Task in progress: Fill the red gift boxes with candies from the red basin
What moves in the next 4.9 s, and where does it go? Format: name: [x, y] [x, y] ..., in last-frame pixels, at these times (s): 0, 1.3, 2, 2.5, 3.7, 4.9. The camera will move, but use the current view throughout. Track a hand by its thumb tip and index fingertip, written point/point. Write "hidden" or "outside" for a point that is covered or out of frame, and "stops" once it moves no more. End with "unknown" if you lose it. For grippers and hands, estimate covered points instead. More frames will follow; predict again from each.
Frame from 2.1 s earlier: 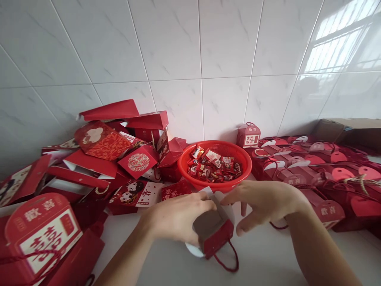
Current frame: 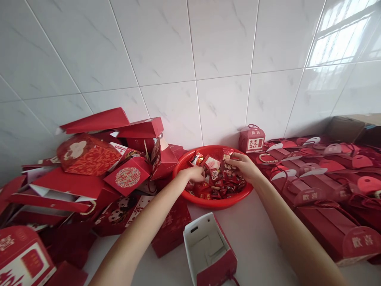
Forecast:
red gift box with cord handles: [209, 253] [209, 253] [209, 253] [209, 253] [215, 249] [219, 243]
handful of wrapped candies: [227, 161] [229, 164] [228, 160] [229, 161] [199, 212] [208, 245]
left hand: [210, 176]/[206, 179] [217, 186]/[222, 180] [218, 179]/[222, 178] [217, 166]/[218, 161] [196, 240]/[193, 241] [188, 233]/[203, 203]
right hand: [223, 160]/[225, 158] [224, 156]/[228, 158] [227, 155]/[229, 155] [227, 158]/[229, 155] [207, 214]/[208, 214] [212, 220]/[205, 219]

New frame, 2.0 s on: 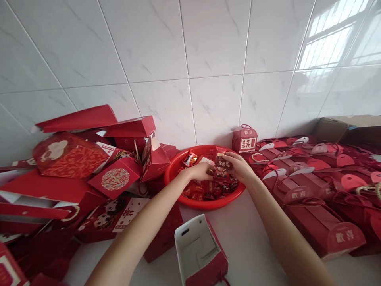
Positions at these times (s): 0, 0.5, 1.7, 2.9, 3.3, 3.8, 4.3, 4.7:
red gift box with cord handles: [200, 253] [200, 253] [207, 252] [211, 245] [213, 245] [215, 246] [216, 247] [218, 249]
handful of wrapped candies: [221, 160] [222, 161] [189, 215] [199, 249] [199, 249] [199, 249] hidden hidden
left hand: [211, 180]/[215, 179] [210, 167]/[212, 162] [186, 244]/[184, 245] [179, 237]/[195, 205] [188, 234]/[200, 208] [190, 240]/[199, 229] [200, 258]/[201, 233] [204, 261]/[216, 245]
right hand: [220, 155]/[222, 156] [220, 159]/[222, 155] [197, 217]/[199, 217] [203, 223]/[196, 221] [214, 233]/[206, 223] [220, 251]/[224, 229] [215, 240]/[204, 230] [218, 252]/[217, 255]

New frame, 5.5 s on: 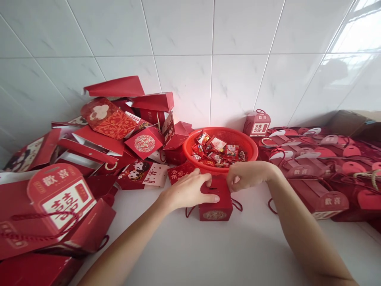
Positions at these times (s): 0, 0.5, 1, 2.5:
left hand: [219, 199]/[208, 189] [216, 197]/[206, 188] [215, 196]/[204, 188] [232, 215]/[226, 150]
right hand: [234, 189]/[238, 196] [232, 196]/[231, 195] [230, 202]/[235, 200] [216, 174]/[218, 178]

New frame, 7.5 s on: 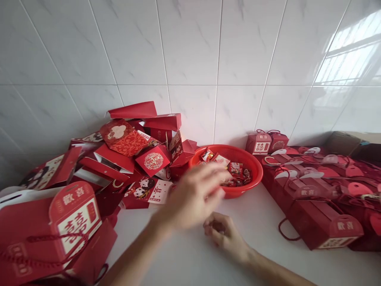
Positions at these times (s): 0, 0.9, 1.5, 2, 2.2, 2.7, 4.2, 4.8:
red gift box with round gold emblem: [154, 161] [162, 143] [234, 196] [228, 220] [231, 220] [229, 221] [237, 237] [236, 235]
left hand: [221, 194]/[236, 182] [172, 148]/[149, 121] [229, 219]/[225, 161] [231, 244]/[237, 196] [232, 203]/[220, 210] [226, 201]/[227, 205] [217, 246]/[226, 201] [222, 243]/[224, 219]
right hand: [204, 226]/[203, 232] [199, 233]/[203, 233] [241, 184]/[246, 178] [252, 203]/[240, 200] [251, 203]/[240, 201] [250, 204]/[243, 210] [256, 250]/[238, 207] [259, 258]/[243, 205]

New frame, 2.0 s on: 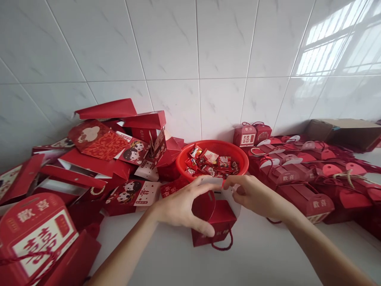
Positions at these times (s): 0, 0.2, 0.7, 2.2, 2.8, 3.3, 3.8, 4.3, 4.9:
red gift box with round gold emblem: [213, 214] [216, 214] [214, 215] [224, 229] [223, 227] [219, 218] [221, 222] stops
left hand: [215, 237]/[222, 189] [215, 198]/[206, 206] [211, 196]/[212, 199] [203, 242]/[213, 195] [208, 238]/[212, 214] [205, 223]/[206, 204] [201, 168]/[204, 165] [206, 176]/[210, 164] [215, 176]/[207, 170]
right hand: [237, 195]/[225, 193] [236, 195]/[225, 194] [235, 196]/[228, 202] [240, 239]/[225, 200] [245, 246]/[229, 197] [238, 236]/[228, 197] [217, 151]/[217, 153] [218, 156]/[217, 156] [217, 158]/[217, 158]

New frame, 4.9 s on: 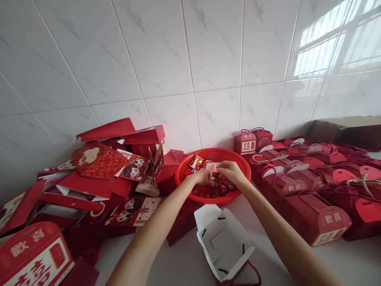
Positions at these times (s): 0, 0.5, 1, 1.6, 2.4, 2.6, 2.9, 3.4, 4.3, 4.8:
handful of red and white wrapped candies: [215, 172] [220, 168] [223, 165] [223, 164] [225, 162] [224, 163] [223, 163] [231, 160] stops
left hand: [217, 188]/[209, 182] [222, 164]/[217, 169] [209, 178]/[206, 177] [213, 198]/[211, 194] [224, 175]/[222, 171] [224, 171]/[221, 165] [221, 166]/[218, 163] [220, 194]/[227, 187] [208, 193]/[212, 190] [212, 166]/[209, 167]
right hand: [217, 170]/[217, 169] [216, 170]/[218, 169] [222, 165]/[225, 165] [220, 165]/[224, 164] [222, 160]/[226, 162] [220, 161]/[224, 164] [220, 163]/[224, 164] [229, 156]/[233, 156] [227, 156]/[230, 157] [231, 155]/[233, 156]

